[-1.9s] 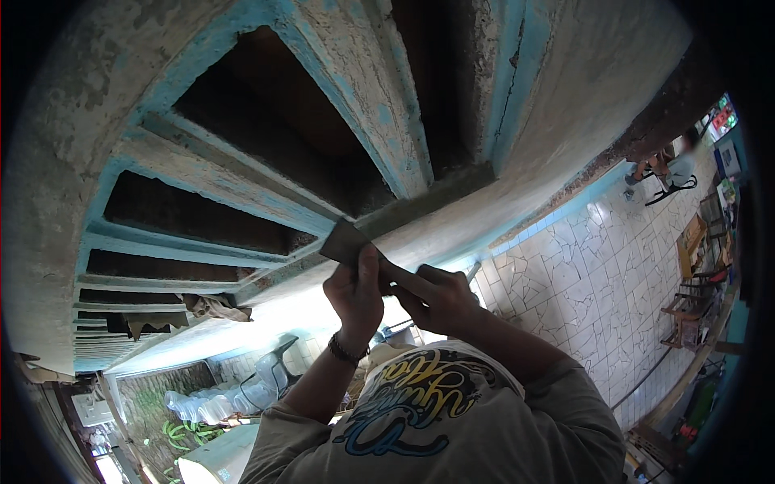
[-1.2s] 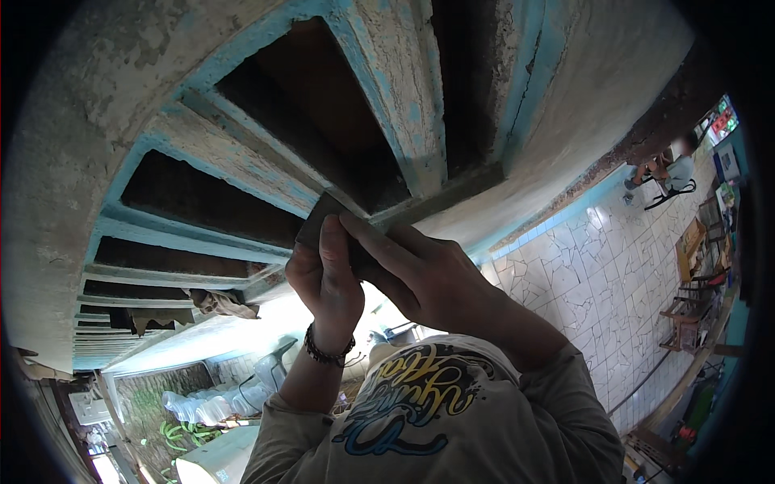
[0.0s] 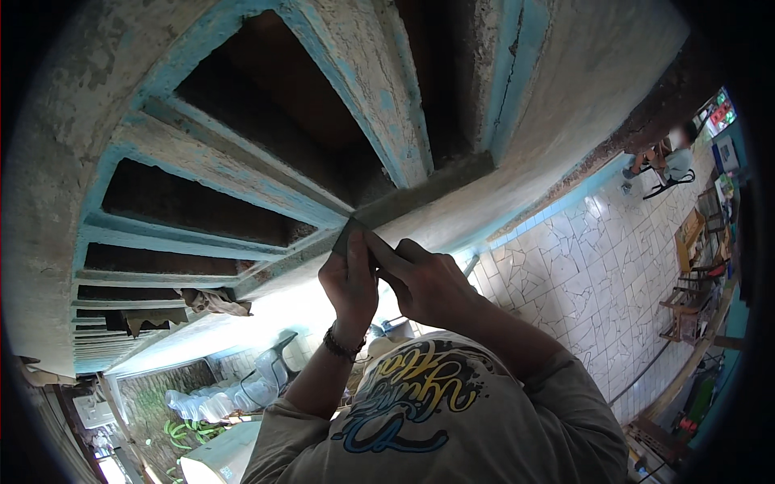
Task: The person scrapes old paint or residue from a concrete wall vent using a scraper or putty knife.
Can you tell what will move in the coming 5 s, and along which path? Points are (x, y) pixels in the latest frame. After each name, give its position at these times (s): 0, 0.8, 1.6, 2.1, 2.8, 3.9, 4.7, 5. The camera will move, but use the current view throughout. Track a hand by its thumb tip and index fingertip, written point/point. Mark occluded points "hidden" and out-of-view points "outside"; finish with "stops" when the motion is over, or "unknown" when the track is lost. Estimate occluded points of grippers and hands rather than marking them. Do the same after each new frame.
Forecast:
metal putty knife with orange handle: (356, 242) (331, 235) (359, 243) (354, 237) (351, 231) (343, 199) (349, 191) (343, 192)
left hand: (348, 233)/(367, 245) (326, 229)/(350, 233) (354, 233)/(371, 251) (354, 226)/(371, 247) (358, 235)/(381, 242) (341, 273)/(367, 225) (354, 277)/(382, 236) (348, 279)/(375, 238)
right hand: (387, 279)/(369, 231) (377, 288)/(349, 226) (387, 285)/(369, 234) (390, 274)/(372, 227) (378, 275)/(363, 243) (332, 232)/(341, 221) (335, 222)/(343, 210) (329, 223)/(340, 212)

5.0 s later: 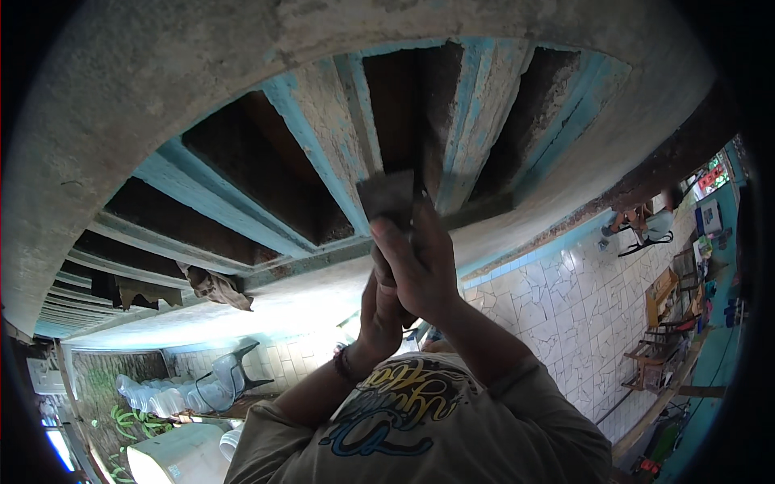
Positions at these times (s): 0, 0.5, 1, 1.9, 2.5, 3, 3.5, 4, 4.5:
metal putty knife with orange handle: (390, 204) (400, 219) (393, 200) (391, 190) (381, 179) (375, 160) (364, 139) (362, 130) (372, 135)
left hand: (379, 286)/(400, 253) (379, 294)/(406, 261) (378, 287)/(397, 249) (375, 282)/(393, 242) (354, 268)/(393, 254) (359, 270)/(403, 262) (353, 266)/(403, 248) (339, 270)/(395, 249) (362, 275)/(390, 237)
right hand: (380, 229)/(385, 221) (385, 240)/(388, 231) (379, 223)/(388, 218) (380, 210)/(382, 206) (365, 205)/(371, 196) (359, 192)/(376, 190) (348, 171)/(352, 181) (337, 166)/(341, 159) (353, 155)/(345, 159)

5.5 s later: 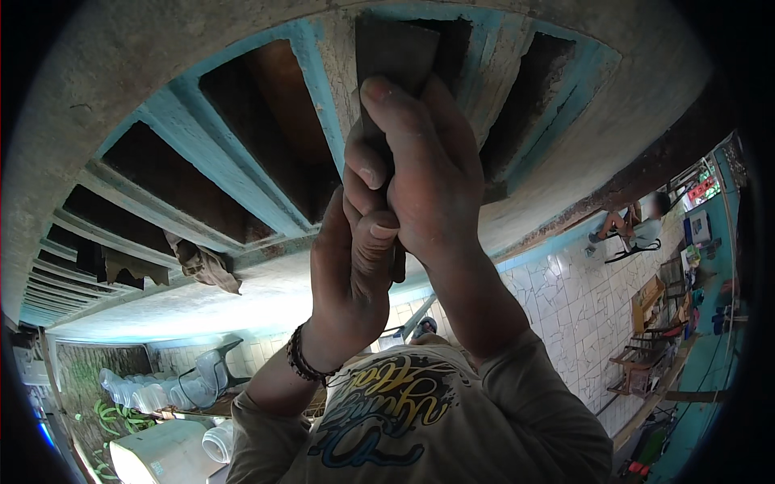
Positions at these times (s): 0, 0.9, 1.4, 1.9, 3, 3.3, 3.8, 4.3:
metal putty knife with orange handle: (395, 68) (419, 48) (476, 44) (503, 53) (520, 54) (514, 67) (500, 63) (438, 60)
left hand: (378, 221)/(393, 197) (365, 205)/(381, 162) (406, 205)/(416, 182) (408, 219)/(419, 216) (368, 220)/(373, 205) (383, 124)/(287, 81) (334, 136)/(279, 77) (336, 131)/(282, 78)
right hand: (381, 73)/(366, 92) (389, 69)/(379, 78) (461, 58)/(439, 70) (491, 56)/(469, 74) (501, 62)/(491, 78) (504, 78)/(483, 87) (465, 62)/(465, 63) (400, 71)/(414, 81)

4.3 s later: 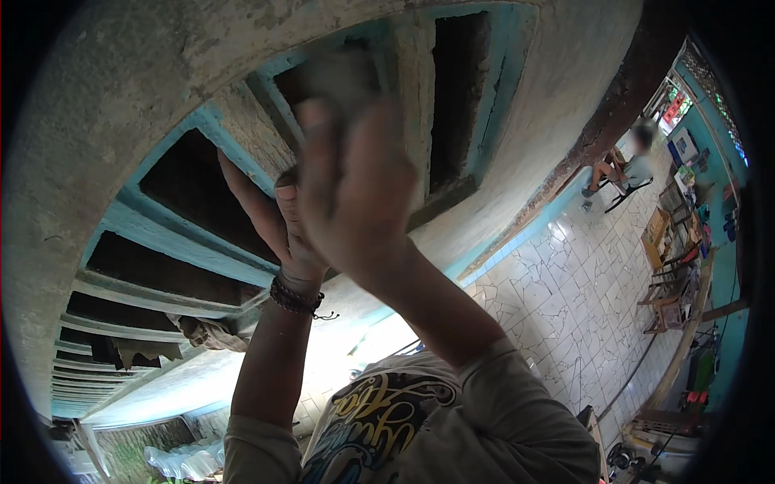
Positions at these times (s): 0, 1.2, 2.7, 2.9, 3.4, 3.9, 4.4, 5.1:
metal putty knife with orange handle: (344, 91) (438, 69) (373, 83) (422, 77) (446, 131) (460, 170) (449, 288) (413, 269)
right hand: (310, 117)/(328, 119) (386, 83)/(407, 96) (342, 109)/(366, 115) (382, 91)/(402, 98) (274, 173)/(308, 140) (440, 187)/(435, 182) (447, 298)/(450, 307) (415, 289)/(412, 291)

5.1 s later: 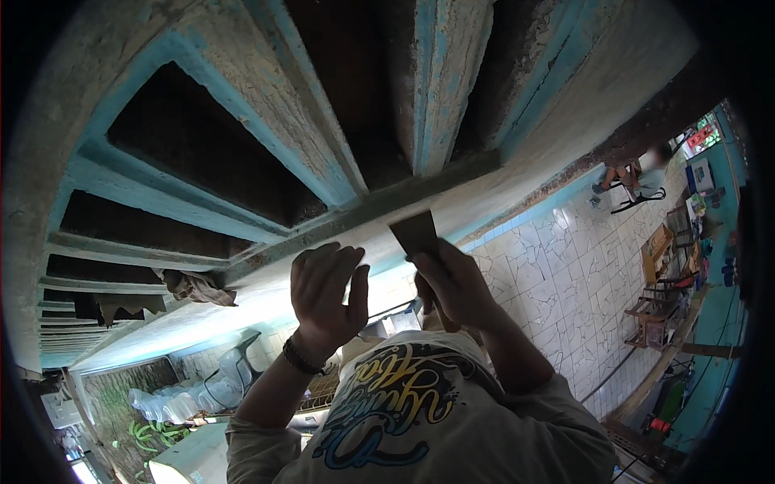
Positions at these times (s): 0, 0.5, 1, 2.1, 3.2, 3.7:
metal putty knife with orange handle: (418, 240) (387, 163) (385, 166) (367, 167) (367, 178) (443, 202)
left hand: (361, 268)/(357, 251) (362, 181)/(406, 196) (361, 186)/(397, 204) (342, 188)/(383, 215) (344, 205)/(385, 216) (353, 237)/(326, 206)
right hand: (417, 262)/(413, 262) (388, 185)/(373, 179) (381, 186)/(367, 176) (368, 193)/(352, 180) (369, 206)/(354, 189) (437, 213)/(423, 201)

